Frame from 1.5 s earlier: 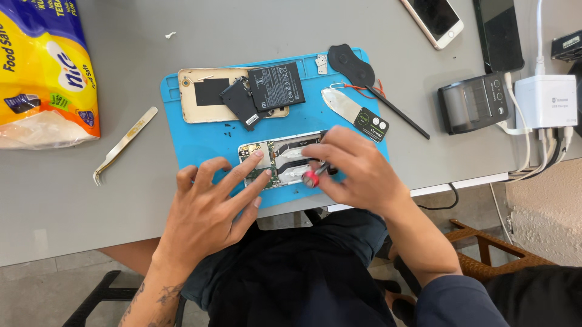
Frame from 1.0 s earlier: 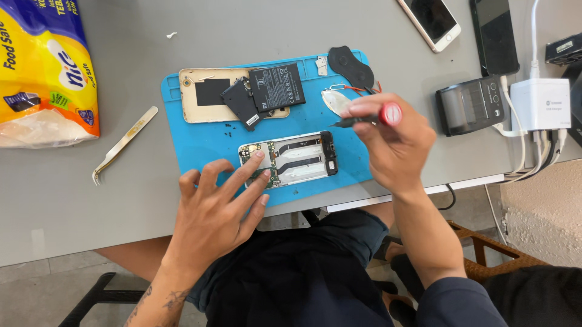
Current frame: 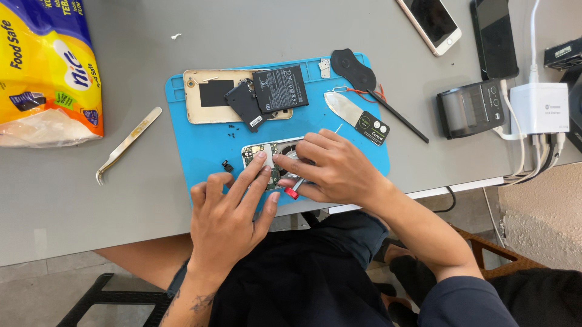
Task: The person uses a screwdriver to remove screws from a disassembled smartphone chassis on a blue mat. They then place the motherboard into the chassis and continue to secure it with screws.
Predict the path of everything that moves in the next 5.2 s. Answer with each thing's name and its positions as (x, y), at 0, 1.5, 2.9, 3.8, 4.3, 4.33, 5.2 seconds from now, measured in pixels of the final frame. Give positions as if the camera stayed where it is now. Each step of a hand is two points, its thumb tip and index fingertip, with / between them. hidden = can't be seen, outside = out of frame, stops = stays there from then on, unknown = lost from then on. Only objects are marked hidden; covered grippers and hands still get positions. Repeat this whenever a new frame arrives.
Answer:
precision screwdriver with red cap: (307, 173) (312, 184) (304, 166) (313, 165) (313, 164) (312, 165) (306, 164)
left hand: (276, 191)/(266, 169) (276, 191)/(267, 170) (276, 191)/(267, 171) (276, 192)/(267, 172) (276, 192)/(266, 172) (277, 193)/(266, 172) (252, 180)/(248, 166)
right hand: (281, 183)/(276, 160) (287, 196)/(285, 176) (276, 176)/(284, 164) (282, 165)/(277, 145) (282, 163)/(271, 147) (280, 167)/(269, 149) (271, 176)/(269, 153)

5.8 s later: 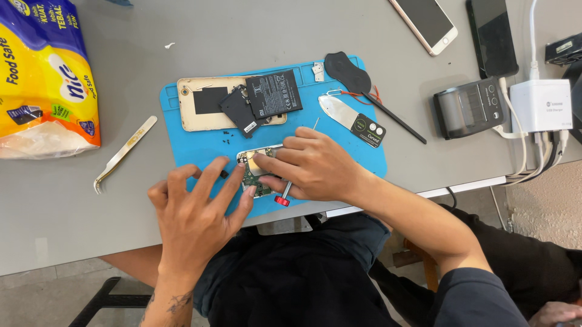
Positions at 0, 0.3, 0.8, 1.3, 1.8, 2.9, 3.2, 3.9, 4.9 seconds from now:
precision screwdriver with red cap: (295, 173) (289, 174) (288, 175) (315, 180) (310, 198) (309, 205) (309, 205) (311, 205) (323, 209)
left hand: (249, 180)/(239, 172) (249, 182)/(238, 172) (252, 194)/(242, 187) (252, 194)/(244, 186) (261, 205)/(249, 189) (258, 196)/(249, 188) stops
right hand: (260, 178)/(257, 158) (254, 183)/(244, 165) (256, 190)/(247, 166) (281, 184)/(270, 176) (276, 205)/(263, 193) (276, 205)/(261, 196) (274, 203)/(260, 192) (274, 201)/(264, 192) (309, 234)/(298, 203)

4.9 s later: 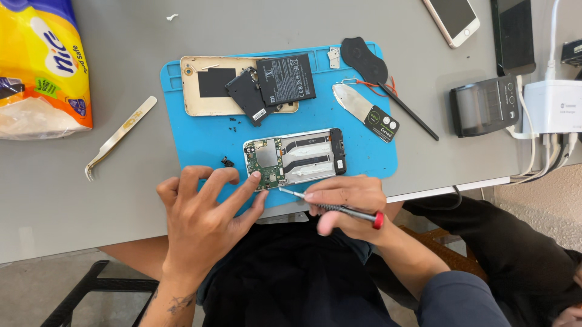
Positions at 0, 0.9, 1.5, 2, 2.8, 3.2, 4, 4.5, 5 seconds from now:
precision screwdriver with red cap: (336, 206) (322, 207) (321, 210) (322, 210) (323, 209) (323, 208) (321, 204) (324, 199) (326, 203)
right hand: (321, 233)/(308, 199) (292, 210)/(294, 196) (292, 212)/(294, 199) (292, 211)/(293, 199) (293, 210)/(294, 198) (292, 211)/(294, 198) (291, 207)/(293, 192) (295, 204)/(294, 191) (297, 207)/(295, 194)

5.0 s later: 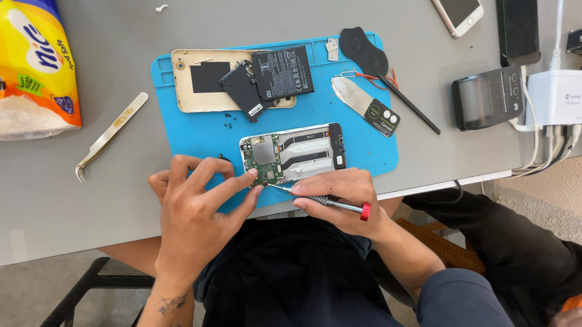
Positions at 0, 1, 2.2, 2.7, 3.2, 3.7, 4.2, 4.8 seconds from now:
precision screwdriver with red cap: (325, 201) (323, 203) (322, 202) (324, 200) (343, 197) (376, 192) (427, 170) (428, 173)
left hand: (258, 182)/(255, 176) (258, 182)/(256, 176) (258, 179)/(256, 176) (261, 178)/(256, 176) (260, 177)/(255, 177) (263, 174)/(256, 184) (264, 180)/(241, 162) (265, 176)/(238, 155)
right hand: (295, 205)/(294, 192) (293, 207)/(292, 193) (292, 206)/(291, 192) (294, 204)/(293, 189) (313, 196)/(317, 184) (347, 189)/(350, 177) (401, 159)/(403, 150) (402, 162)/(404, 151)

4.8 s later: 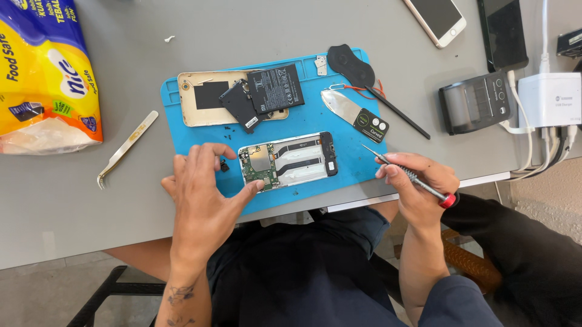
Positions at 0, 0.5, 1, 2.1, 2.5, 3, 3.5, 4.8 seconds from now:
precision screwdriver with red cap: (412, 176) (431, 159) (443, 121) (413, 150) (414, 150) (415, 149) (403, 126) (401, 70)
small black camera module: (224, 165) (224, 165) (224, 165) (247, 182) (249, 184) (246, 181) (248, 186) (248, 186)
left hand: (261, 182)/(236, 164) (262, 182)/(236, 160) (229, 179)/(219, 155) (247, 183)/(251, 185) (245, 182)/(249, 186) (247, 181)/(246, 179) (246, 185)/(248, 183) (248, 193)/(242, 187)
right hand: (388, 166)/(390, 157) (404, 144)/(418, 134) (426, 100)/(431, 96) (394, 133)/(399, 127) (395, 133)/(399, 129) (396, 132)/(401, 129) (397, 109)/(394, 106) (310, 170)/(307, 163)

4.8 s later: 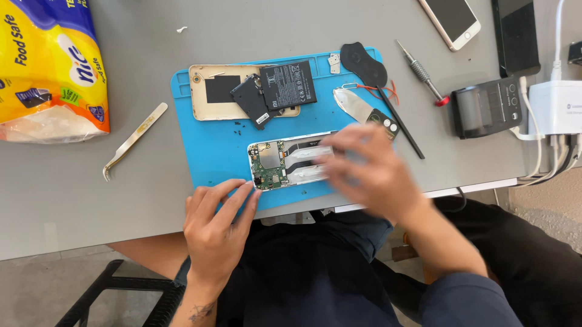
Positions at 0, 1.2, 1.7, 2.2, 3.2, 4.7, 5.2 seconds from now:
right hand: (322, 169)/(320, 162) (261, 202)/(260, 181) (262, 198)/(264, 184) (266, 194)/(263, 178) stops

